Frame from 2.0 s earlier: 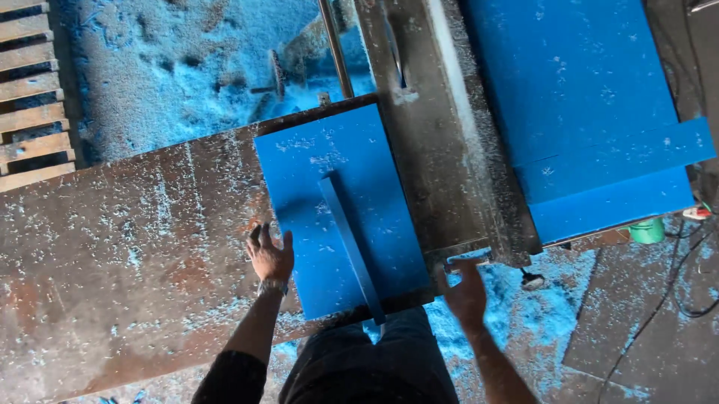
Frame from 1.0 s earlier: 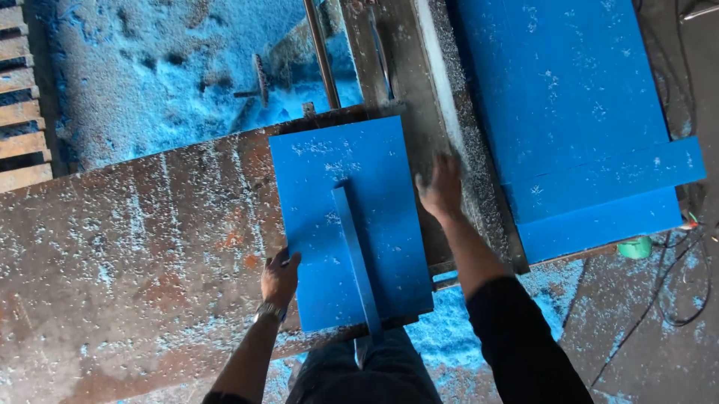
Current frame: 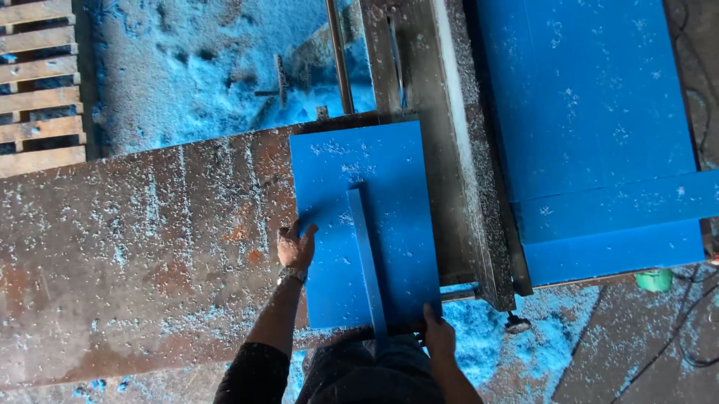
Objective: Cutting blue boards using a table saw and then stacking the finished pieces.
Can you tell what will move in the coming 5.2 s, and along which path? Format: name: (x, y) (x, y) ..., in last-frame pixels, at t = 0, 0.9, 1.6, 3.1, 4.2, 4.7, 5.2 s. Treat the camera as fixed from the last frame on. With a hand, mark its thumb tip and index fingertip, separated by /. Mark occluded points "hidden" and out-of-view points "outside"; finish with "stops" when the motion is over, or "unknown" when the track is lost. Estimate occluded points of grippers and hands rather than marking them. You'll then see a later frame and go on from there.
blue board: (365, 224) (387, 217) (395, 202) (382, 145) (378, 155) (378, 152) (377, 145)
blue push stick: (367, 264) (367, 264) (390, 262) (472, 292) (466, 307) (463, 305) (462, 296)
rusty sliding saw table: (174, 260) (174, 260) (174, 260) (202, 182) (168, 196) (169, 192) (165, 188)
left hand: (313, 228)/(305, 224) (340, 227)/(325, 218) (349, 230)/(336, 218) (363, 243)/(349, 195) (352, 248)/(340, 200) (351, 249)/(340, 198) (337, 216)/(338, 192)
right hand: (428, 308)/(422, 329) (443, 303)/(440, 308) (418, 313)/(411, 315) (488, 367)/(501, 378) (478, 371)/(485, 375) (472, 369)/(480, 371) (474, 361)/(484, 370)

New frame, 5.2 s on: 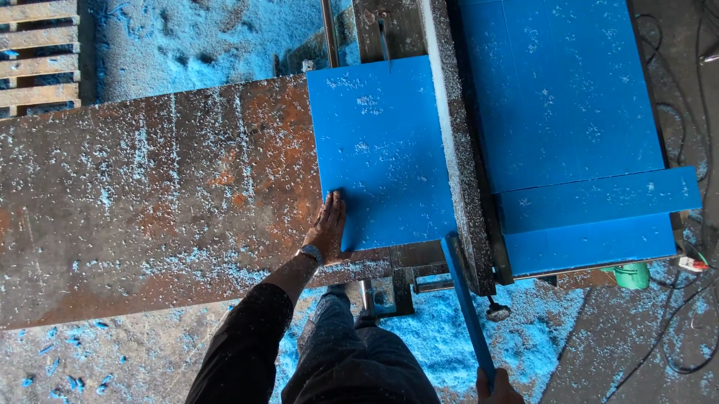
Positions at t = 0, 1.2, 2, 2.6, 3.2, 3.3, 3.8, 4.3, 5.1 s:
blue board: (382, 154) (362, 122) (354, 118) (354, 107) (327, 103) (324, 97) (297, 50) (316, 59) (307, 65)
blue push stick: (470, 312) (466, 279) (471, 262) (468, 255) (458, 224) (455, 206) (359, 123) (310, 79) (287, 56)
narrow blue plank: hidden hidden hidden hidden (384, 75) (387, 63) outside stops
rusty sliding saw table: (169, 202) (167, 194) (154, 211) (151, 195) (145, 191) (149, 185) (128, 151) (157, 132) (157, 132)
left hand: (341, 226)/(342, 203) (345, 230)/(329, 181) (348, 232)/(323, 181) (345, 221)/(323, 168) (333, 206)/(312, 154) (324, 201)/(304, 150) (295, 144)/(271, 102) (305, 1)/outside (284, 3)/outside
right hand: (480, 373)/(490, 383) (479, 341)/(494, 353) (496, 320)/(512, 328) (487, 319)/(503, 329) (475, 283)/(490, 295) (473, 266)/(488, 279) (385, 207)/(397, 210) (333, 164)/(329, 168) (358, 30)/outside

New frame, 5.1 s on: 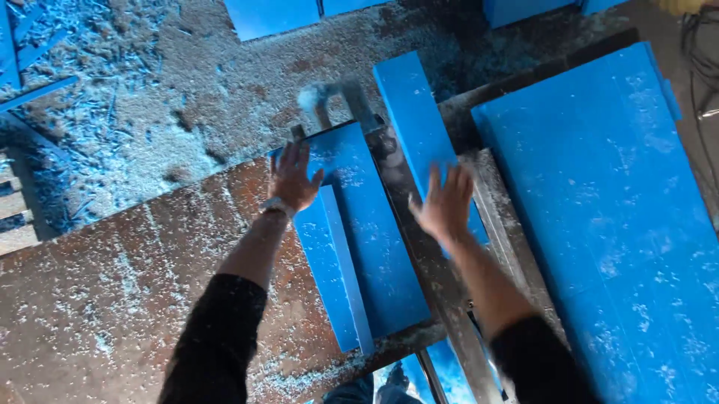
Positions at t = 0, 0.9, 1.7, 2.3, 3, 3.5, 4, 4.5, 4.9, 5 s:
blue board: (355, 238) (350, 245) (355, 315) (345, 371) (340, 381) (333, 402) (343, 402) outside outside outside
blue push stick: (347, 269) (347, 269) (362, 387) outside outside outside outside outside outside outside
narrow blue plank: (429, 151) (397, 285) outside outside outside (604, 372) (609, 365) (623, 359) stops
rusty sliding saw table: (197, 320) (179, 328) outside outside outside outside stops
left hand: (321, 171)/(308, 144) (316, 190)/(310, 153) (343, 280)/(316, 254) outside/(342, 378) outside/(336, 390) outside outside outside outside outside
right hand: (410, 194)/(433, 164) (397, 340)/(411, 273) outside outside outside outside outside (640, 401)/outside (647, 398)/outside (646, 403)/outside

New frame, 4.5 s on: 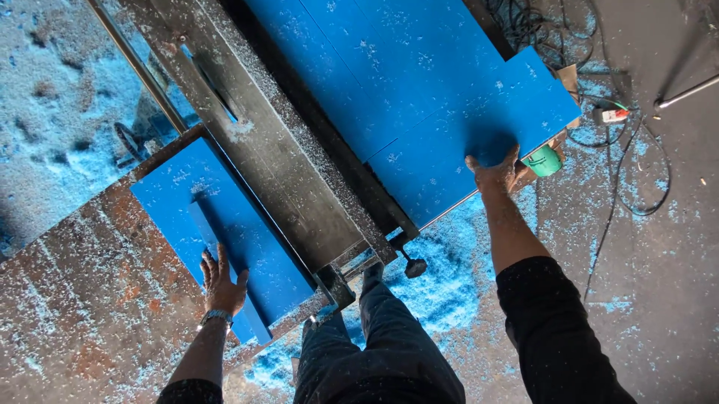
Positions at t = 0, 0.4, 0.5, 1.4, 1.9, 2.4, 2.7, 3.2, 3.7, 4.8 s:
blue board: (222, 238) (222, 232) (224, 232) (225, 226) (219, 227) (234, 244) (243, 245) (246, 243) (237, 229) (274, 228)
blue push stick: (229, 273) (231, 267) (232, 268) (231, 262) (224, 262) (197, 293) (162, 308) (161, 291) (150, 266) (65, 299)
narrow blue plank: (492, 156) (496, 156) (498, 158) (503, 143) (494, 137) (482, 141) stops
left hand: (245, 268)/(218, 244) (245, 263)/(218, 238) (245, 264)/(220, 239) (248, 257)/(220, 233) (243, 257)/(215, 233) (237, 289)/(216, 263) (209, 281)/(186, 266) (214, 263)/(189, 260) (208, 248)/(190, 247) (229, 243)/(210, 228)
right hand: (467, 156)/(515, 143) (473, 152)/(518, 149) (472, 156)/(519, 155) (423, 219)/(424, 217) (414, 208)/(425, 208) (378, 285)/(393, 300) (327, 297)/(345, 301) (323, 289)/(333, 300) (212, 158)/(226, 133) (336, 284)/(341, 300)

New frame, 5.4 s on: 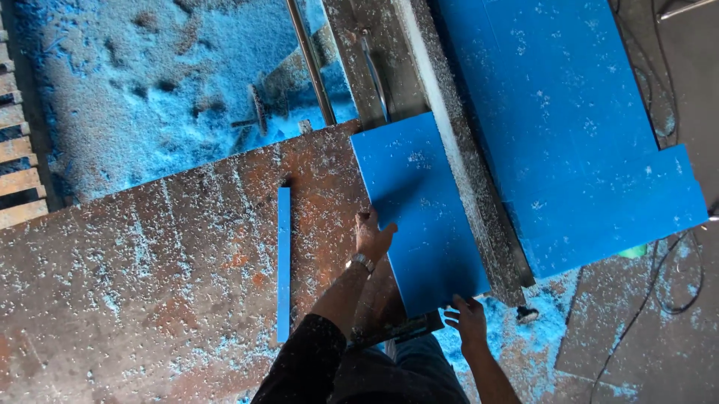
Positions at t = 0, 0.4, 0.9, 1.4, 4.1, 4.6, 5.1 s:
blue board: (420, 214) (424, 203) (420, 176) (414, 145) (400, 158) (400, 152) (392, 145)
blue push stick: (283, 265) (283, 265) (343, 234) (494, 282) hidden hidden (492, 293)
rusty sliding saw table: (185, 305) (185, 305) (185, 305) (185, 305) (149, 243) (147, 239) (142, 240)
left hand: (395, 227)/(375, 206) (336, 235)/(312, 223) (352, 245)/(345, 234) (386, 183)/(376, 168) (390, 261)/(373, 200) (390, 255)/(372, 194) (388, 251)/(365, 191)
right hand: (457, 300)/(459, 300) (428, 303)/(427, 331) (365, 307)/(367, 284) (502, 344)/(501, 343) unknown

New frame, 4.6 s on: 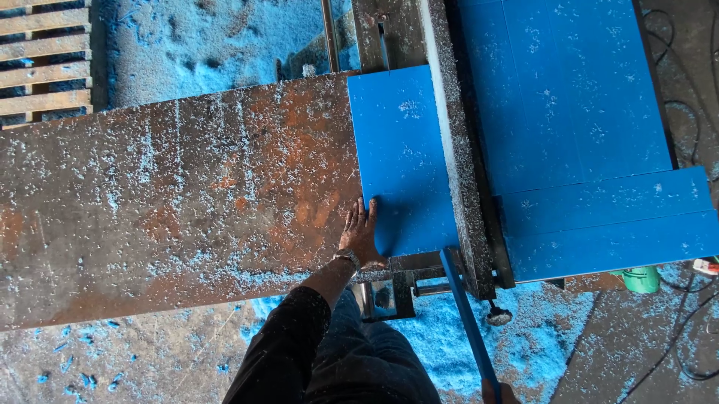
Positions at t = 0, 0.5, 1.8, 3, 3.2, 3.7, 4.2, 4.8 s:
blue board: (402, 162) (398, 154) (383, 119) (359, 83) (352, 67) (314, 31) outside outside
blue push stick: hidden (471, 316) (482, 273) (459, 235) (456, 218) (432, 151) (294, 69) (266, 42)
narrow blue plank: hidden hidden hidden (403, 76) (397, 60) (371, 18) outside outside
rusty sliding saw table: (174, 204) (170, 205) (168, 208) (172, 150) (170, 148) (163, 164) (174, 128) (174, 128)
left hand: (383, 262)/(372, 199) (383, 259)/(369, 196) (388, 231)/(363, 168) (373, 194)/(356, 129) (370, 181)/(350, 115) (317, 147)/(306, 78) (271, 52)/(258, 41) (296, 66)/(259, 25)

